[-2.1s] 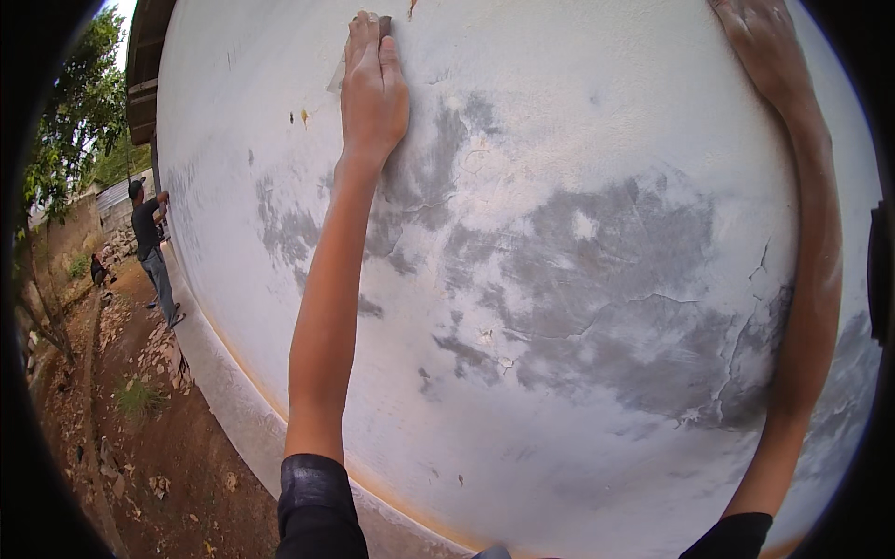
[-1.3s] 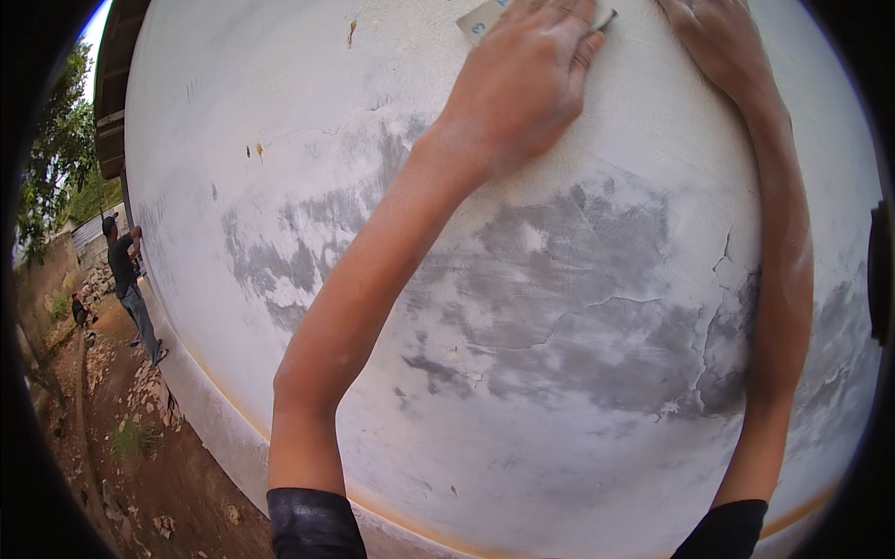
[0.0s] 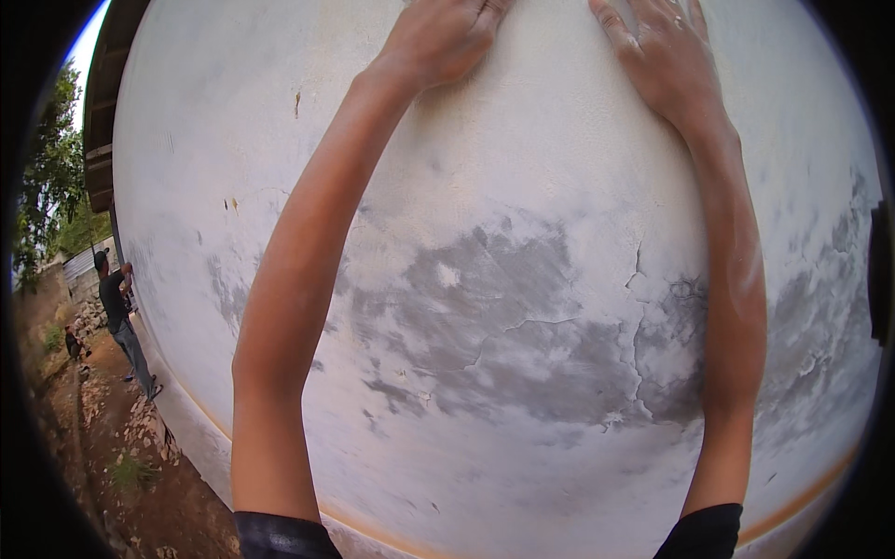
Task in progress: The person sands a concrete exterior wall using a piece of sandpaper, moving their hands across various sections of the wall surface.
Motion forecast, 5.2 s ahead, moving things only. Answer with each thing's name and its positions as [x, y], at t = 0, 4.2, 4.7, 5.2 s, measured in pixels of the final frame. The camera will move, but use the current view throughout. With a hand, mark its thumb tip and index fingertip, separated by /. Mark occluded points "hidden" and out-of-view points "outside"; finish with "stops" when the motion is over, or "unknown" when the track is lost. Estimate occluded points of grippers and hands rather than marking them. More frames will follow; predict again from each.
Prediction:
folded piece of sandpaper: hidden [756, 303] [745, 390] [692, 375]
left hand: outside [751, 335]/[777, 291] [735, 406]/[765, 375] [686, 382]/[708, 339]

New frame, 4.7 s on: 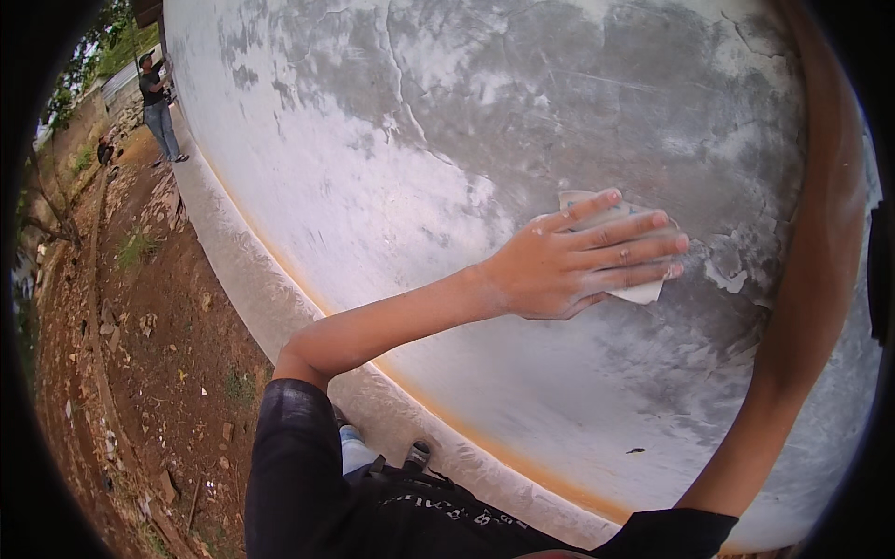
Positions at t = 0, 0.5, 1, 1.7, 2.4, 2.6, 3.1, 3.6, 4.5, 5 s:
folded piece of sandpaper: [626, 247] [507, 126] outside outside outside outside [426, 52] [467, 143] outside outside
left hand: [605, 261]/[665, 250] [509, 141]/[537, 86] [590, 8]/outside outside outside outside [456, 84]/[446, 24] [465, 163]/[495, 125] outside outside

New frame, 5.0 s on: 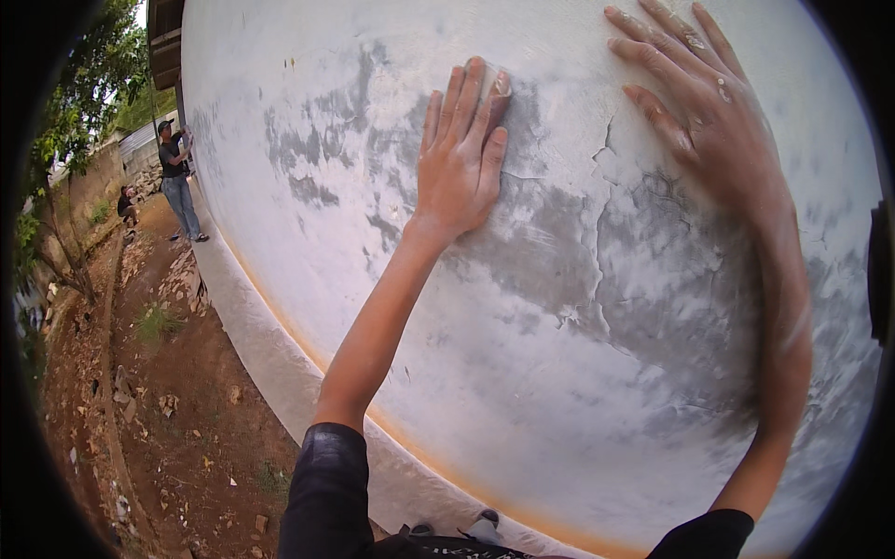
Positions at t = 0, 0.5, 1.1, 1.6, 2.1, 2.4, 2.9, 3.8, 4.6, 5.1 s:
folded piece of sandpaper: [487, 101] [434, 111] [471, 252] [507, 324] [619, 371] [664, 364] [725, 388] [786, 348] [819, 259] [773, 168]
left hand: [504, 131]/[494, 73] [450, 130]/[426, 87] [484, 274]/[471, 227] [518, 333]/[502, 293] [624, 383]/[620, 343] [678, 383]/[669, 340] [724, 403]/[738, 360] [776, 376]/[812, 341] [817, 284]/[838, 230] [779, 199]/[775, 123]
right hand: [642, 91]/[620, 54] [638, 99]/[619, 62] [632, 114]/[618, 79] [726, 74]/[714, 30] [816, 133]/[808, 81] unknown

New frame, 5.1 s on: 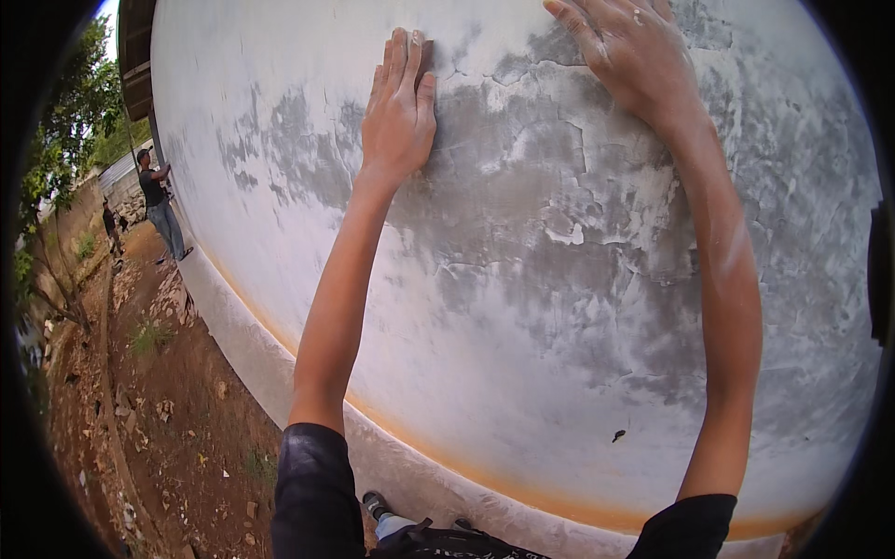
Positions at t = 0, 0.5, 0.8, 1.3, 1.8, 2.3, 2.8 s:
folded piece of sandpaper: [417, 59] [408, 63] [354, 71] [353, 92] [322, 57] [329, 60] [383, 235]
left hand: [430, 73]/[416, 31] [416, 81]/[401, 50] [360, 86]/[351, 66] [358, 101]/[347, 78] [328, 69]/[314, 54] [334, 68]/[318, 61] [396, 249]/[379, 220]
right hand: [561, 8]/outside [561, 15]/outside [552, 18]/outside [556, 18]/outside [564, 15]/outside outside outside

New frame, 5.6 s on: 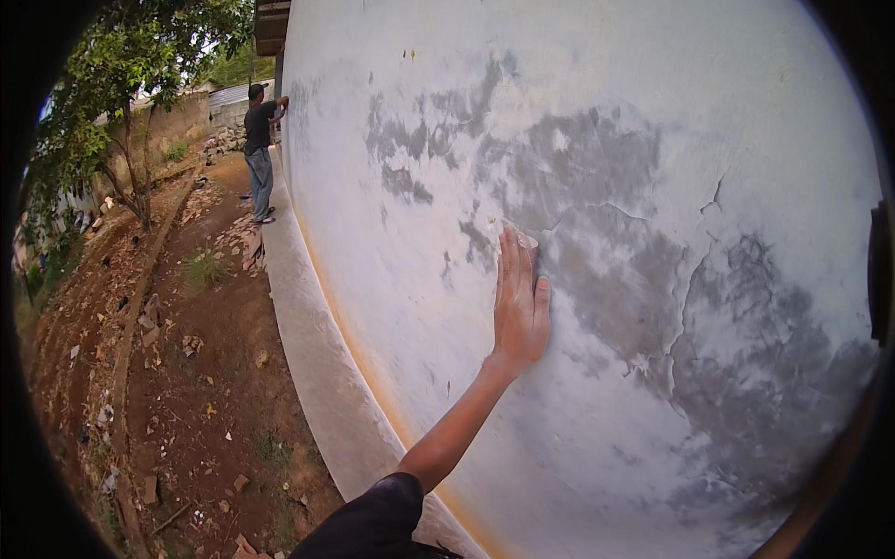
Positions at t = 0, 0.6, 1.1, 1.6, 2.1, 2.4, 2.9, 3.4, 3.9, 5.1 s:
folded piece of sandpaper: [523, 246] [602, 295] [619, 241] [638, 198] [614, 93] [536, 58] [563, 58] [623, 401] [618, 456] [653, 462]
left hand: [547, 279]/[515, 235] [616, 330]/[602, 271] [628, 251]/[612, 187] [654, 236]/[638, 168] [635, 127]/[616, 68] [554, 79]/[529, 38] [581, 81]/[554, 39] [625, 422]/[633, 374] [631, 476]/[614, 437] [663, 482]/[639, 441]

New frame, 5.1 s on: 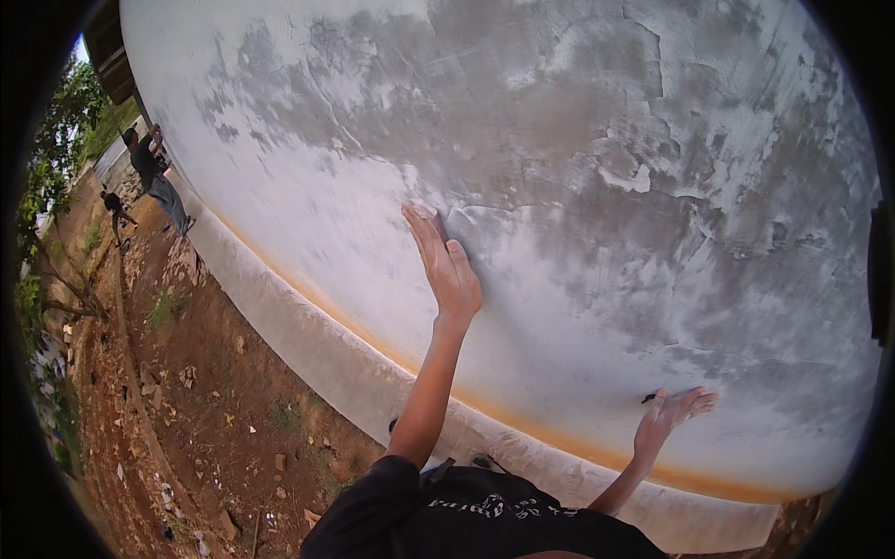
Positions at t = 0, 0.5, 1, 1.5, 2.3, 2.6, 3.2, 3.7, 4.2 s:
folded piece of sandpaper: [432, 224] [402, 217] [410, 218] [419, 220] [566, 249] [604, 284] [667, 315] [659, 336] [692, 292]
left hand: [454, 240]/[410, 211] [412, 220]/[378, 195] unknown

